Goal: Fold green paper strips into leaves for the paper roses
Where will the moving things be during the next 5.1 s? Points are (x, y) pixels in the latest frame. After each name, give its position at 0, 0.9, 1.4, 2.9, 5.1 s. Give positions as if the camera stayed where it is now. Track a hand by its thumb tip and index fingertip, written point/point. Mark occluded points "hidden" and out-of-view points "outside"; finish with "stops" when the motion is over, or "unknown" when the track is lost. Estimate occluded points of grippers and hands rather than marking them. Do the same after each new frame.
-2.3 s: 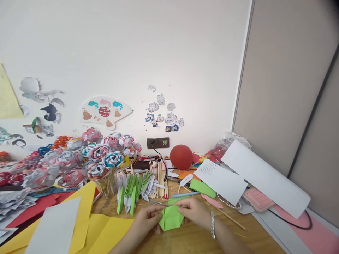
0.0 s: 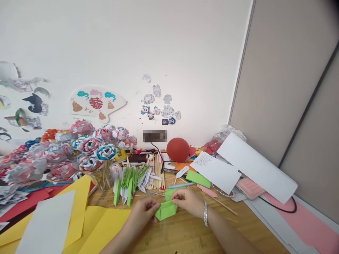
left hand: (163, 202)/(158, 209) (166, 208)/(161, 213) (165, 208)/(158, 217) unknown
right hand: (171, 202)/(170, 203) (171, 205)/(170, 205) (171, 207)/(168, 206) (168, 214)/(165, 213) (169, 204)/(168, 206)

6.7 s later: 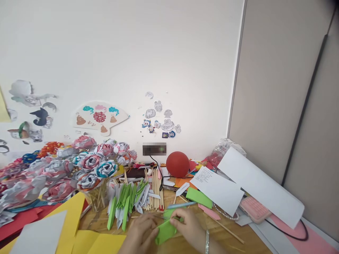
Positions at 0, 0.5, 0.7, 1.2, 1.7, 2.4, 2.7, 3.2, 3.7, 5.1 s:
folded green paper leaf: (166, 231) (166, 229) (163, 227) outside outside (164, 223) (162, 222) (164, 225) (162, 228) (164, 228)
left hand: (158, 226)/(157, 235) (165, 229)/(161, 234) (162, 223)/(158, 232) (167, 238)/(160, 247) (166, 231)/(162, 239) (156, 218)/(154, 220) (156, 218)/(151, 225) (156, 221)/(155, 224) (156, 218)/(153, 226) (161, 226)/(158, 236)
right hand: (169, 219)/(171, 223) (169, 216)/(173, 221) (170, 213)/(170, 219) (161, 252)/(159, 232) (163, 236)/(160, 226) (168, 219)/(171, 218) (169, 218)/(171, 216) (172, 217)/(172, 217) (171, 219)/(168, 221) (171, 220)/(168, 220)

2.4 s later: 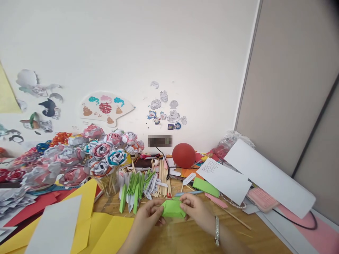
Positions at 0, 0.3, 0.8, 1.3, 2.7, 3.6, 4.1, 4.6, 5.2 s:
folded green paper leaf: (173, 209) (171, 208) (173, 211) (171, 213) (173, 214) (174, 219) (173, 220) (173, 220) (172, 209)
left hand: (167, 204)/(163, 206) (166, 204)/(161, 210) (167, 207)/(165, 210) (166, 204)/(163, 212) (171, 212)/(168, 220) (169, 217)/(167, 230) (172, 216)/(168, 228) (169, 216)/(165, 228) (167, 206)/(162, 216)
right hand: (178, 206)/(179, 205) (178, 204)/(180, 203) (181, 204)/(180, 204) (180, 206)/(177, 207) (180, 207)/(176, 206) (175, 212)/(174, 218) (174, 216)/(173, 219) (173, 216)/(174, 220) (180, 208)/(176, 201)

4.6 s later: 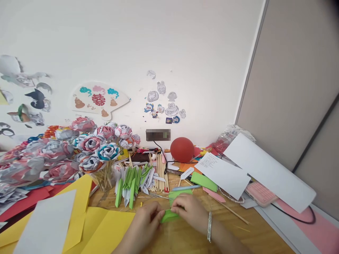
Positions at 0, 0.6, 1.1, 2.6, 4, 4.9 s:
folded green paper leaf: (169, 215) (168, 204) (169, 208) (167, 206) (167, 202) (168, 205)
left hand: (165, 211)/(160, 224) (163, 202)/(158, 212) (167, 212)/(164, 220) (167, 207)/(162, 202) (160, 202)/(154, 203) (158, 199)/(154, 205)
right hand: (170, 211)/(171, 215) (176, 204)/(173, 196) (173, 210)/(170, 205) (173, 210)/(172, 205) (179, 199)/(174, 201) (179, 205)/(174, 201)

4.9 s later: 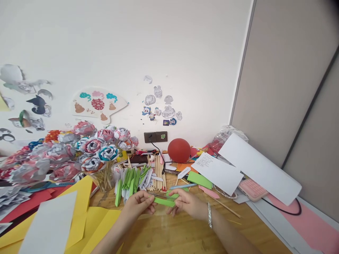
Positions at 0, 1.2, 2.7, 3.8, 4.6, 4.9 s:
folded green paper leaf: (164, 202) (162, 204) (163, 209) (130, 197) (130, 193) (130, 193)
green paper strip: (173, 195) (173, 195) (173, 195) (175, 197) (173, 203) (167, 206)
left hand: (155, 196)/(151, 202) (155, 196)/(152, 198) (156, 206)/(155, 215) (130, 189)/(129, 177) (163, 207)/(166, 196) (162, 203)/(164, 195)
right hand: (174, 201)/(170, 198) (170, 206)/(173, 211) (168, 213)/(166, 215) (180, 200)/(177, 196) (176, 189)/(172, 191) (172, 201)/(167, 194)

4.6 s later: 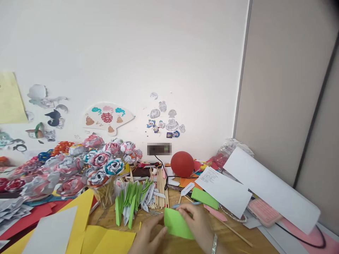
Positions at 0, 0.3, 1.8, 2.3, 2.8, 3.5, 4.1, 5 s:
green paper strip: (178, 224) (172, 227) (182, 219) (182, 219) (182, 219) (173, 216) (177, 213) (176, 214)
left hand: (166, 228)/(169, 214) (165, 224)/(168, 214) (154, 171)/(148, 154) unknown
right hand: (180, 207)/(176, 210) (176, 221)/(170, 212) (215, 164)/(220, 145) unknown

